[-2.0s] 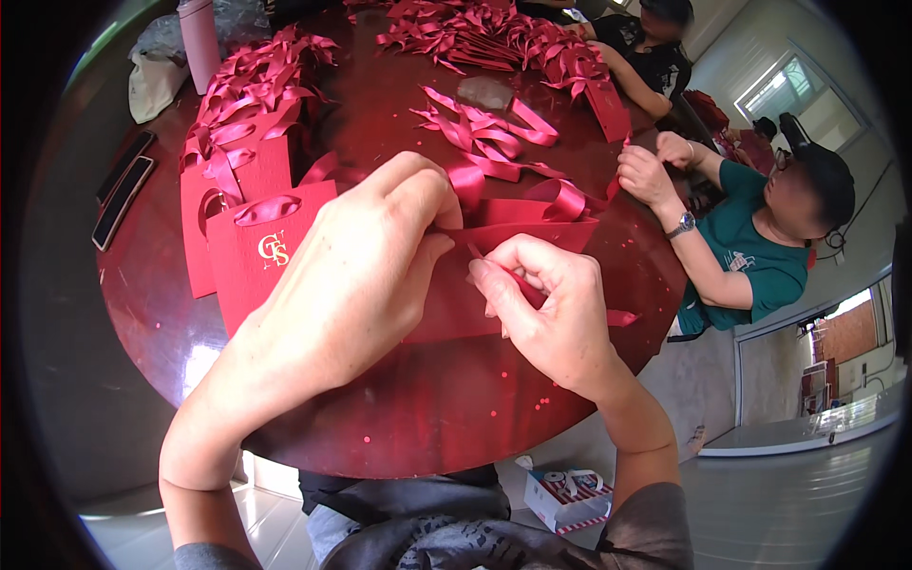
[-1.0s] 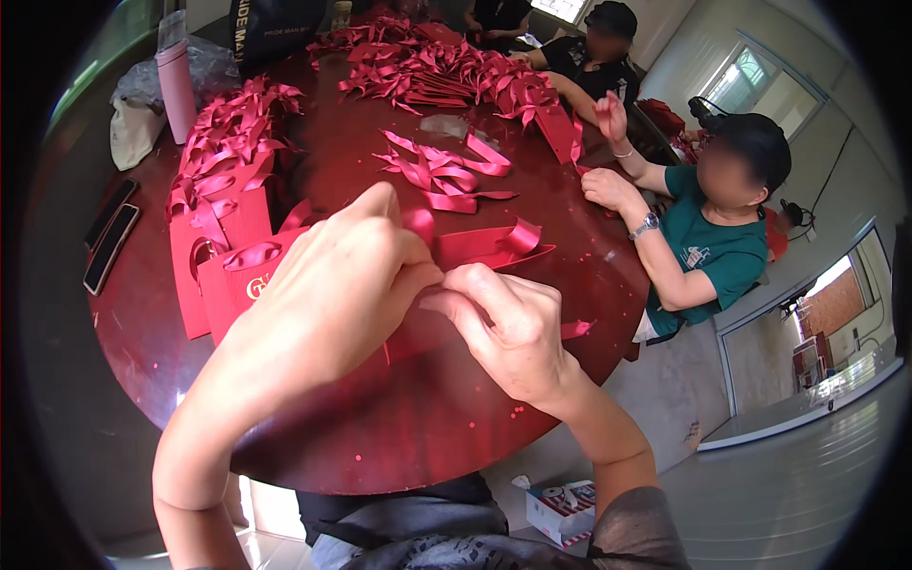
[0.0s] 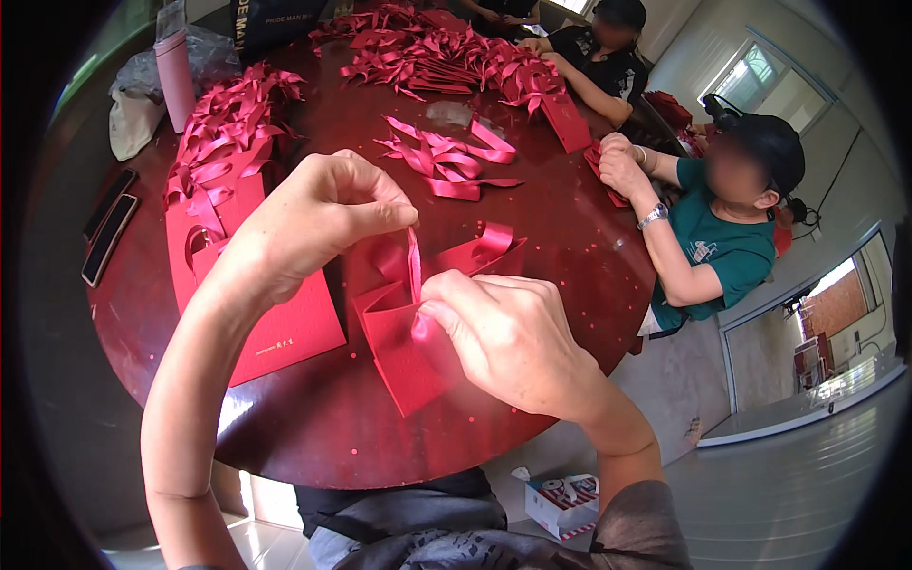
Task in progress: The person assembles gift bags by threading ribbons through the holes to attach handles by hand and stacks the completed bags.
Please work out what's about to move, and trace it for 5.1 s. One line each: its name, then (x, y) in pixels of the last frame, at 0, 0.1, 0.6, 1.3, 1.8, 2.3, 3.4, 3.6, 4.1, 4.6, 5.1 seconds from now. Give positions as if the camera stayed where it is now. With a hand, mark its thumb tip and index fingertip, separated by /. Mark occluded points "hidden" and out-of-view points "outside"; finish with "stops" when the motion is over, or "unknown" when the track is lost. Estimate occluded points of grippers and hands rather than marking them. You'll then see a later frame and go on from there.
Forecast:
red paper gift bag with gold logo: (435, 328) (435, 328) (443, 331) (444, 331) (438, 336) (430, 342) (411, 308) (415, 308) (419, 303) (481, 287) (489, 293)
pink-red satin ribbon: (418, 285) (415, 279) (401, 252) (409, 266) (400, 249) (400, 261) (429, 299) (431, 297) (478, 331) (505, 351) (499, 365)
left hand: (409, 207)/(394, 213) (403, 185)/(387, 193) (357, 139)/(350, 155) (371, 253)/(345, 303) (397, 192)/(421, 223) (398, 158)/(423, 179) (338, 162)/(348, 175) (345, 171)/(331, 112) (412, 245)/(408, 229) (480, 247)/(494, 225) (486, 258)/(503, 234)
right hand: (435, 305)/(441, 300) (437, 310)/(443, 301) (429, 324)/(442, 294) (431, 313)/(439, 288) (422, 309)/(431, 286) (412, 308)/(418, 279) (528, 358)/(522, 351) (537, 337)/(535, 325) (557, 307)/(560, 282) (513, 278)/(515, 265) (521, 277)/(530, 277)

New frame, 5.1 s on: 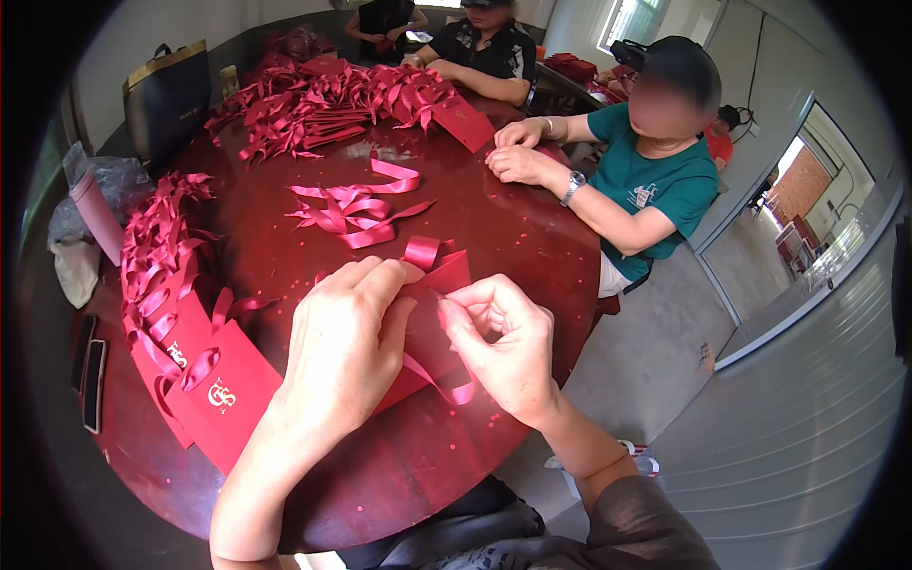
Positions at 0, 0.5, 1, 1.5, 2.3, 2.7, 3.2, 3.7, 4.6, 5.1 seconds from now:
red paper gift bag with gold logo: (416, 335) (426, 338) (424, 354) (437, 354) (438, 370) (433, 380) (442, 396) (439, 386) (414, 369) (371, 345)
pink-red satin ribbon: (453, 395) (451, 401) (462, 393) (476, 378) (479, 393) (463, 400) (471, 410) (453, 407) (431, 357) (408, 313)
left hand: (400, 304)/(407, 276) (409, 316)/(423, 284) (409, 322)/(427, 287) (415, 324)/(441, 269) (414, 335)/(438, 270) (394, 338)/(418, 294) (412, 358)/(445, 330) (406, 350)/(429, 318) (391, 314)/(408, 294) (366, 302)/(391, 275)
right hand: (444, 306)/(452, 303) (445, 312)/(462, 312) (446, 307)/(455, 302) (455, 315)/(465, 278) (439, 305)/(439, 298) (428, 317)/(424, 314) (429, 331)/(426, 327) (428, 314)/(433, 315) (427, 229)/(424, 238) (408, 177)/(402, 191)

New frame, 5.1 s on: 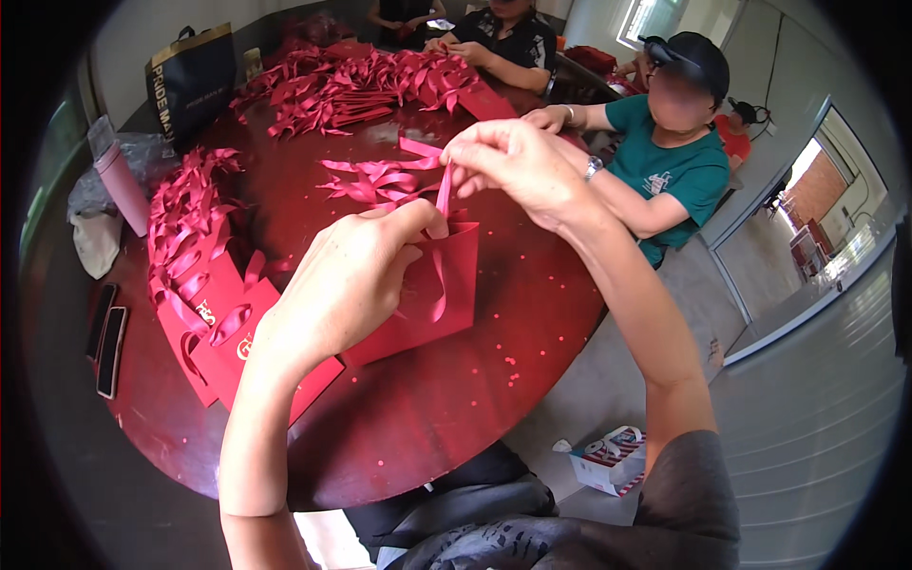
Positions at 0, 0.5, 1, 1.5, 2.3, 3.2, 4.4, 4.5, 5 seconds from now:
red paper gift bag with gold logo: (406, 295) (408, 299) (390, 304) (406, 313) (406, 302) (417, 287) (428, 328) (424, 330) (389, 328)
pink-red satin ribbon: (439, 271) (431, 227) (414, 239) (420, 234) (404, 231) (436, 212) (453, 231) (448, 234) (392, 254)
left hand: (403, 256)/(427, 231) (403, 270)/(423, 252) (370, 268)/(401, 254) (409, 291)/(424, 262) (395, 277)/(414, 255) (411, 274)/(436, 255) (414, 306)/(429, 283) (413, 307)/(426, 285) (387, 282)/(393, 268)
right hand: (444, 148)/(437, 161) (447, 120)/(438, 132) (429, 220)/(397, 225) (410, 211)/(413, 232) (421, 182)/(420, 225) (425, 210)/(395, 207) (492, 145)/(445, 138) (486, 147)/(438, 142) (394, 229)/(390, 254)

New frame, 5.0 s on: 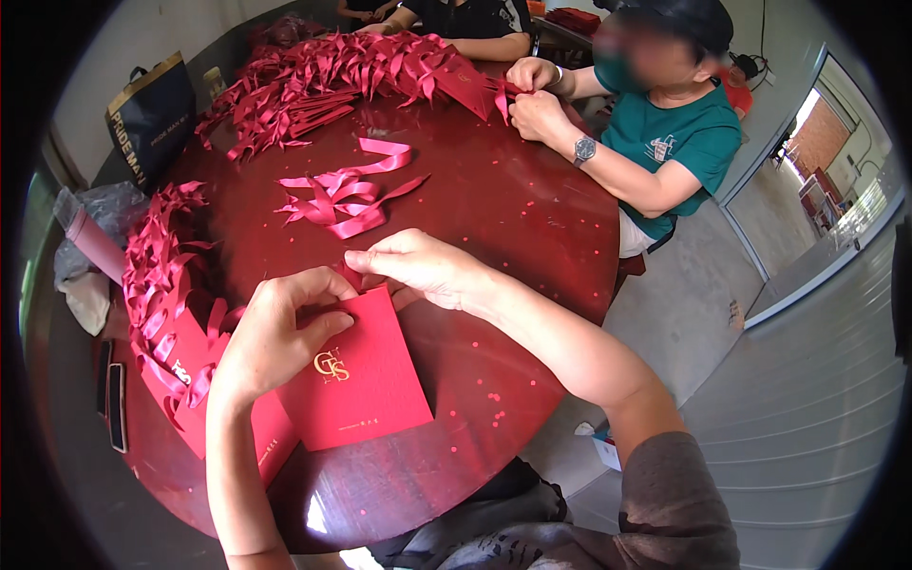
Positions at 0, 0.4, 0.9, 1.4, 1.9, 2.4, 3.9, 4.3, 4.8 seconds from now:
red paper gift bag with gold logo: (352, 373) (360, 376) (356, 385) (360, 379) (361, 377) (365, 376) (341, 345) (361, 293) (376, 299)
pink-red satin ribbon: (352, 282) (350, 305) (361, 316) (372, 279) (354, 311) (372, 274) (352, 267) (343, 246) (347, 258)
left hand: (343, 322)/(348, 304) (352, 303)/(362, 305) (360, 285)/(373, 302) (359, 313)/(366, 309) (358, 316)/(365, 307) (358, 315)/(343, 260) (333, 276)/(316, 236) (261, 230)/(248, 267) (292, 235)/(314, 236)
right hand: (347, 256)/(352, 281) (355, 265)/(361, 278) (374, 260)/(400, 280) (372, 260)/(396, 283) (353, 269)/(346, 288) (384, 198)/(364, 208) (358, 293)/(345, 267) (379, 224)/(373, 206) (377, 235)/(377, 223)

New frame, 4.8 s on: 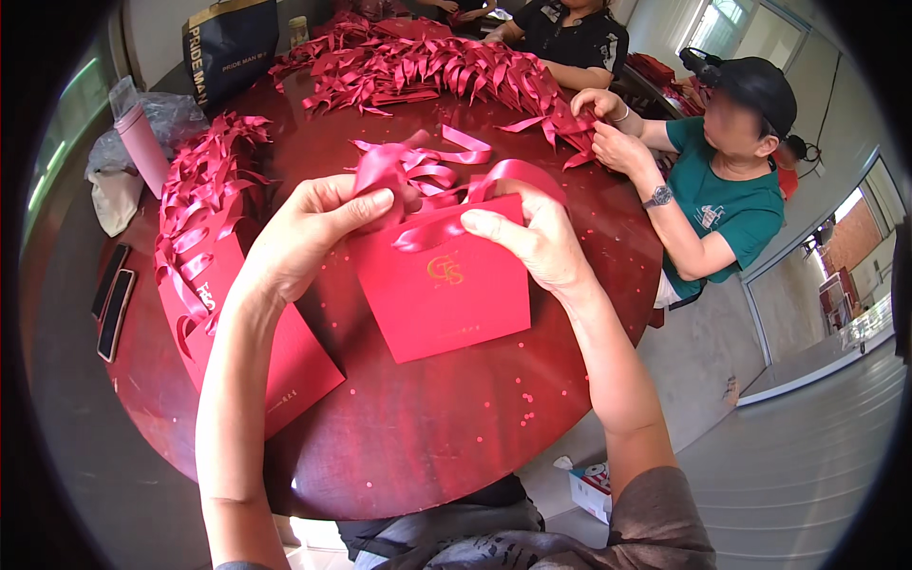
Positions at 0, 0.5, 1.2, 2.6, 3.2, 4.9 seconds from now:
red paper gift bag with gold logo: (446, 279) (429, 298) (412, 296) (376, 284) (396, 322) (238, 372)
pink-red satin ribbon: (432, 232) (416, 250) (420, 264) (396, 240) (389, 265) (232, 311)
left hand: (387, 193)/(404, 201) (346, 154)/(368, 166) (315, 122)/(338, 161) (261, 103)/(292, 142) (277, 108)/(286, 152) unknown
right hand: (466, 220)/(466, 209) (454, 240)/(450, 226) (513, 184)/(482, 199) (480, 209)/(454, 185) (442, 270)/(428, 231) (290, 345)/(289, 289)

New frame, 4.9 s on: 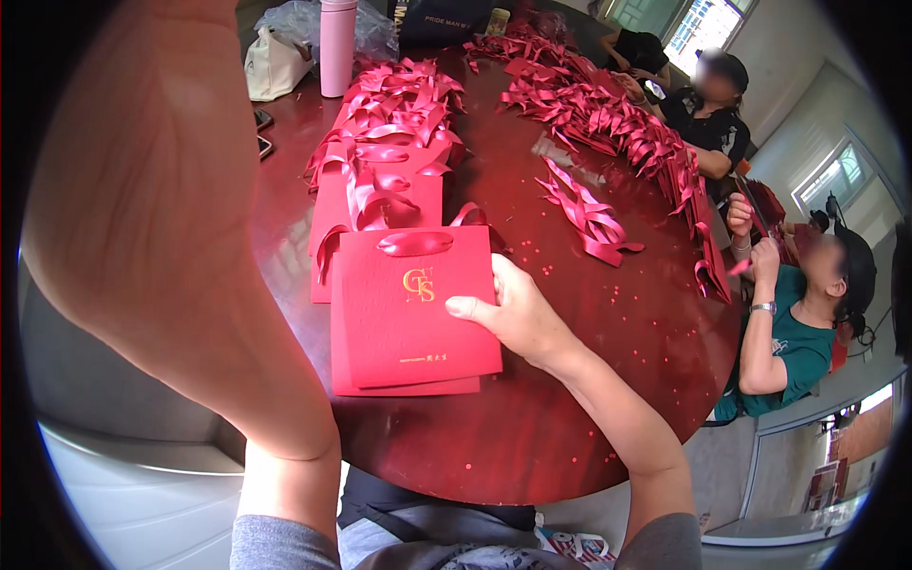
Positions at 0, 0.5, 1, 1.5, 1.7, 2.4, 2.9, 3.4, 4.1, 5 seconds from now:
red paper gift bag with gold logo: (419, 306) (401, 237) (402, 240) (390, 259) (404, 261) stops
pink-red satin ribbon: (415, 244) (410, 181) (406, 183) (416, 200) stops
right hand: (447, 305)/(461, 254) (427, 238)/(457, 217) (429, 237)/(492, 194) (374, 301)/(388, 227) (378, 297)/(391, 228) (640, 307)/(684, 251) (607, 365)/(640, 317) (641, 425)/(653, 406) (647, 429)/(647, 417) (460, 505)/(446, 499)

